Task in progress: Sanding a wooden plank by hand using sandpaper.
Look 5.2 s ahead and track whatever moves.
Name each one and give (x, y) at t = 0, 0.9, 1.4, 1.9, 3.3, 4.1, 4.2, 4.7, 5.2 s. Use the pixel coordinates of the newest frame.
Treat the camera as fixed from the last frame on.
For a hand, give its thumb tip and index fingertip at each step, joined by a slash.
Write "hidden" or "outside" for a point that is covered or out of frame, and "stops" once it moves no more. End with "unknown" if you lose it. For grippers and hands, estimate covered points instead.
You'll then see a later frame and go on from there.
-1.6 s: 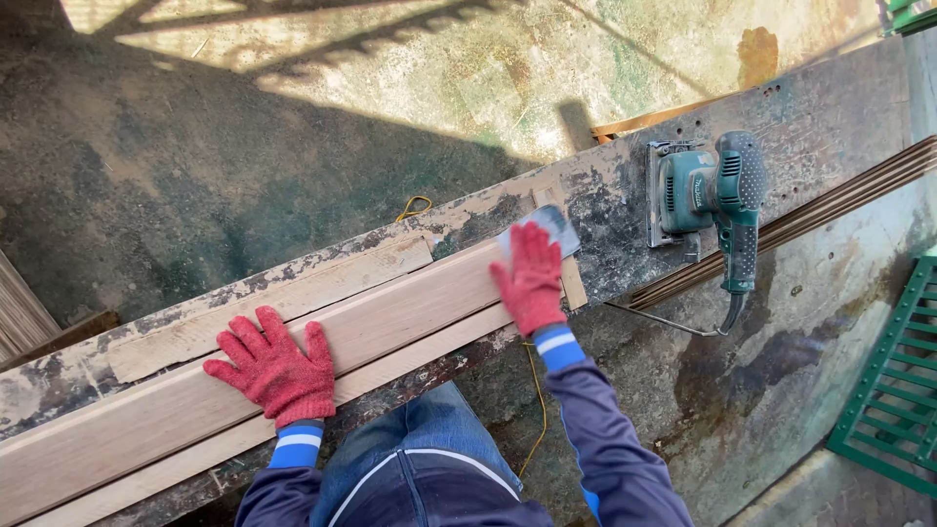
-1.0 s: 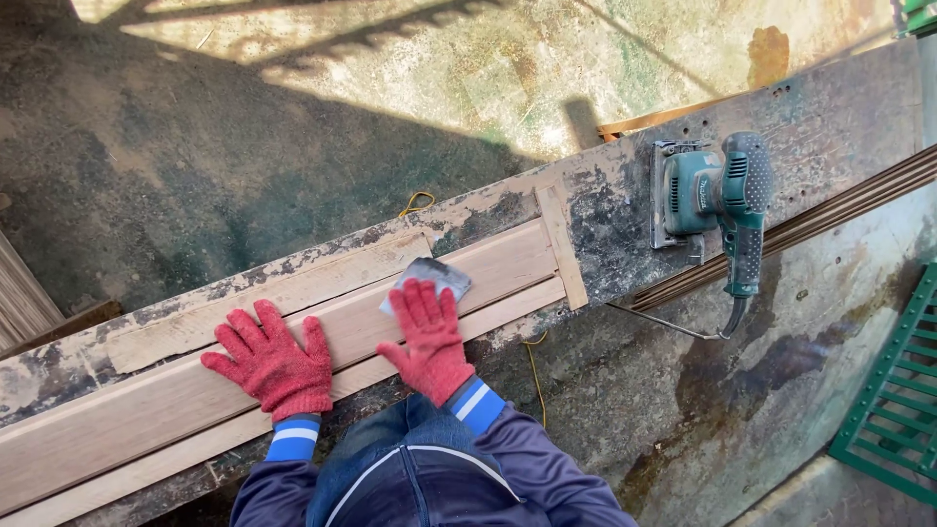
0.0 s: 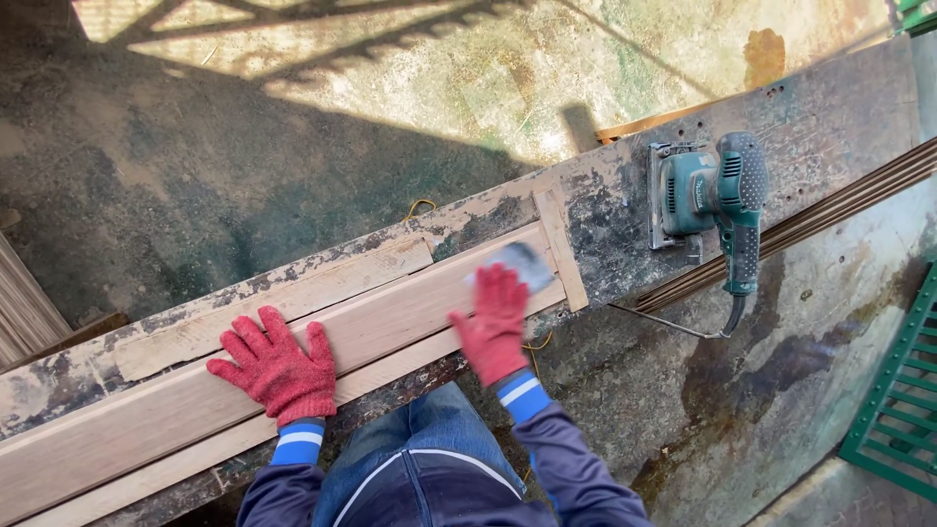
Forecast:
blue-grey sandpaper piece: (514, 271) (538, 236) (562, 246) (561, 250) (577, 252) (501, 270) (409, 314) (449, 296) (358, 348)
long pale wooden plank: (227, 386) (227, 386) (227, 386) (227, 386) (227, 386) (227, 386) (227, 386) (227, 386) (272, 365)
left hand: (319, 324)/(267, 308) (317, 326)/(266, 310) (318, 327)/(266, 310) (314, 325)/(262, 306) (321, 325)/(266, 310) (319, 326)/(267, 309) (319, 326)/(267, 309) (141, 405)/(50, 419) outside
right hand: (455, 311)/(487, 265) (493, 270)/(512, 228) (503, 280)/(535, 236) (505, 277)/(535, 235) (509, 277)/(512, 259) (449, 305)/(475, 256) (375, 371)/(379, 316) (421, 312)/(432, 272) (343, 357)/(356, 320)

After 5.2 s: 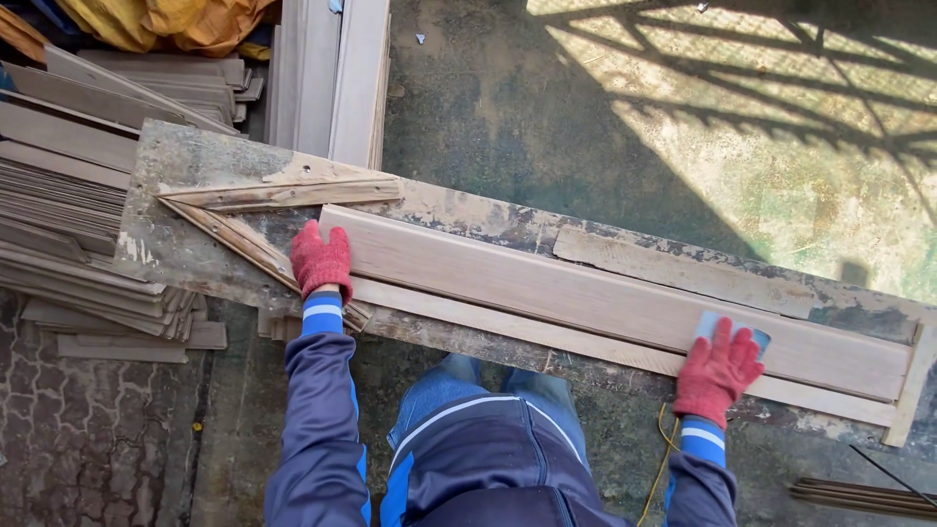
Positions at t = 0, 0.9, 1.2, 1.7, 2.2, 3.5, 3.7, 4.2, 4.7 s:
blue-grey sandpaper piece: (731, 340) (666, 305) (392, 234) (421, 272) (493, 272) (257, 259) (302, 270) (353, 224) (304, 236)
long pale wooden plank: (608, 305) (570, 299) (539, 298) (486, 303) (485, 307) (493, 306) (492, 301) (490, 298) (500, 301)
left hand: (337, 228)/(313, 223) (282, 189)/(293, 204) (260, 193)/(324, 205) (197, 189)/(293, 202) (177, 197)/(282, 205) (205, 202)/(293, 205) (201, 206)/(293, 207) (190, 194)/(290, 195) (207, 205)/(298, 204)
right hand: (699, 337)/(723, 317) (635, 307)/(663, 285) (374, 261)/(383, 219) (401, 295)/(422, 256) (476, 287)/(497, 253) (246, 304)/(226, 283) (303, 312)/(281, 292) (345, 256)/(353, 218) (295, 273)/(297, 230)

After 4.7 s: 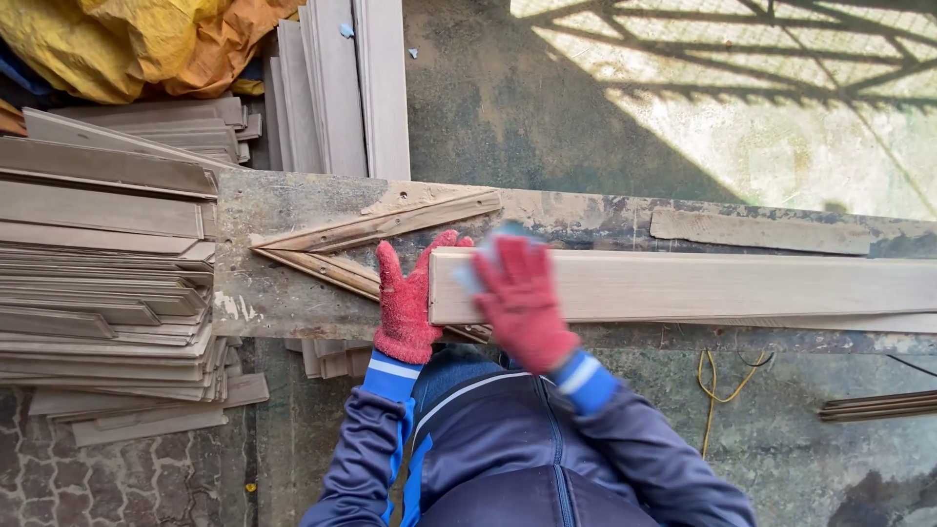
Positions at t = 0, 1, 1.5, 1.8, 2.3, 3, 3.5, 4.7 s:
blue-grey sandpaper piece: (499, 259) (476, 285) (461, 242) (472, 288) (464, 277) (488, 270) (680, 276) (501, 294)
left hand: (376, 247)/(450, 232) (373, 247)/(447, 232) (366, 253)/(436, 234) (369, 244)/(443, 227) (371, 250)/(438, 230) (369, 272)/(441, 252) (436, 271)/(438, 262) (457, 292)/(452, 263)
right hand: (474, 298)/(471, 256) (454, 330)/(440, 291) (431, 286)/(425, 242) (441, 337)/(432, 298) (402, 299)/(413, 241) (444, 307)/(451, 248) (640, 277)/(665, 244) (462, 302)/(476, 260)

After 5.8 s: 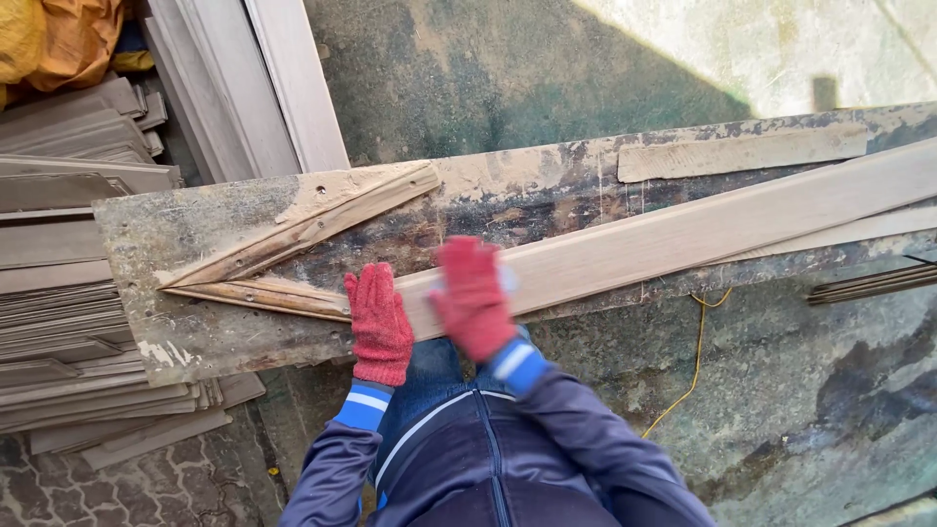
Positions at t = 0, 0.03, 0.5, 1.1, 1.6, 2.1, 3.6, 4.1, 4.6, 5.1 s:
blue-grey sandpaper piece: (476, 275) (453, 278) (587, 254) (590, 258) (706, 232) (649, 233) (695, 222) (685, 233) (677, 235) (696, 232)
long pale wooden plank: (659, 243) (657, 242) (660, 241) (660, 241) (685, 239) (648, 246) stops
left hand: (400, 293)/(388, 266) (398, 294)/(387, 266) (393, 295)/(385, 268) (390, 294)/(383, 270) (404, 294)/(397, 269) (509, 246)/(478, 220) stops
right hand: (428, 292)/(440, 247) (418, 295)/(426, 249) (556, 248)/(575, 212) (550, 250)/(581, 215) (670, 226)/(696, 189) (600, 242)/(620, 196) (646, 244)/(662, 194) (636, 257)/(671, 202) (632, 255)/(661, 206) (652, 250)/(684, 204)

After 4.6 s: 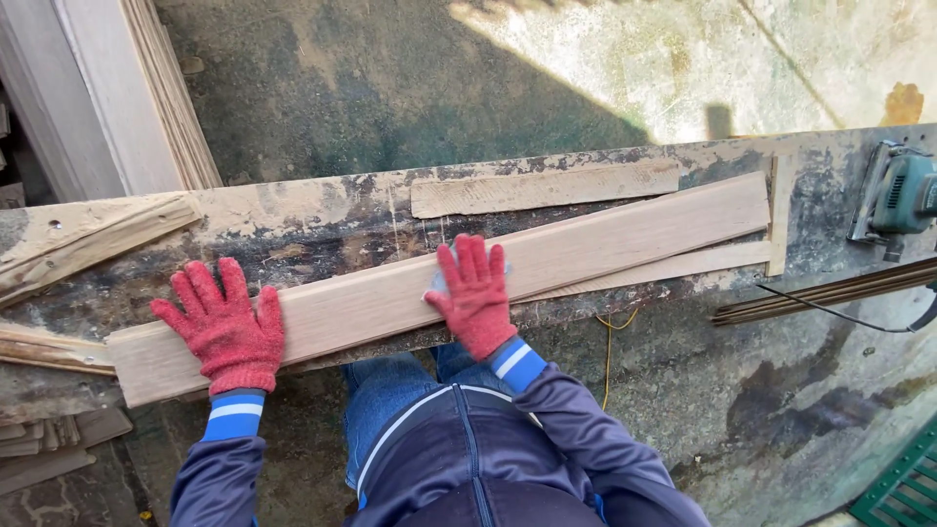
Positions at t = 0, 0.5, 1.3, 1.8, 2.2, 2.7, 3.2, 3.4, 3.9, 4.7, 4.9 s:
blue-grey sandpaper piece: (466, 274) (478, 272) (485, 263) (456, 257) (475, 268) (578, 235) (521, 261) (505, 265) (427, 289) (403, 291) (244, 325)
left hand: (271, 291)/(224, 260) (273, 291)/(225, 261) (272, 291)/(221, 261) (272, 292)/(220, 264) (271, 292)/(220, 267) (271, 293)/(219, 266) (227, 328)/(183, 305) (186, 382)/(156, 359) (176, 391)/(147, 367) stops
right hand: (423, 294)/(442, 244) (439, 290)/(460, 243) (444, 291)/(453, 240) (407, 283)/(421, 228) (437, 277)/(460, 230) (553, 230)/(588, 204) (494, 261)/(521, 225) (484, 255)/(522, 232) (400, 285)/(429, 250) (367, 301)/(381, 257) (214, 362)/(204, 308)

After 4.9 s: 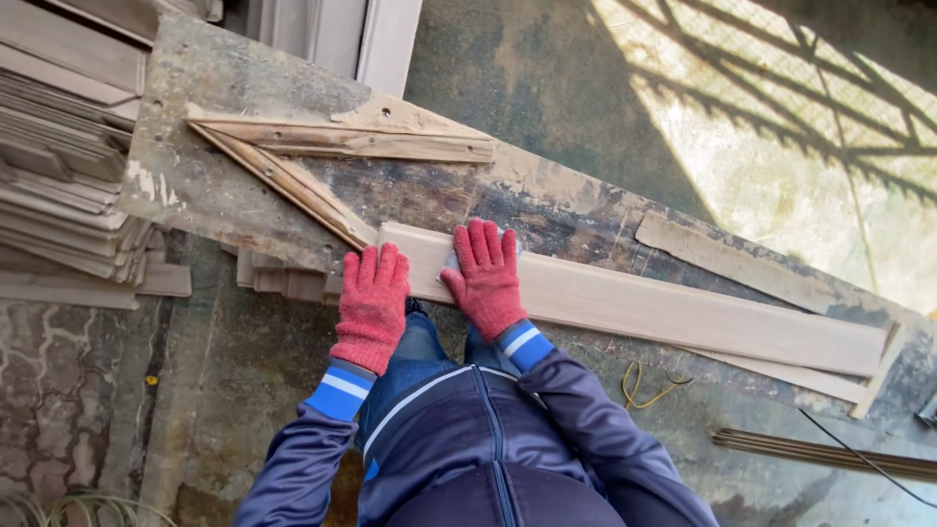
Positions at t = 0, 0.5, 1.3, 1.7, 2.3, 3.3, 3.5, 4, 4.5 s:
blue-grey sandpaper piece: (480, 256) (525, 259) (561, 266) (499, 250) (524, 256) (491, 250) (557, 268) (477, 277) (478, 273)
right hand: (438, 274)/(457, 228) (483, 274)/(506, 227) (524, 299)/(549, 245) (462, 286)/(482, 231) (484, 287)/(505, 236) (450, 278)/(471, 231) (517, 287)/(544, 244) (450, 308)/(452, 263) (446, 295)/(451, 254)

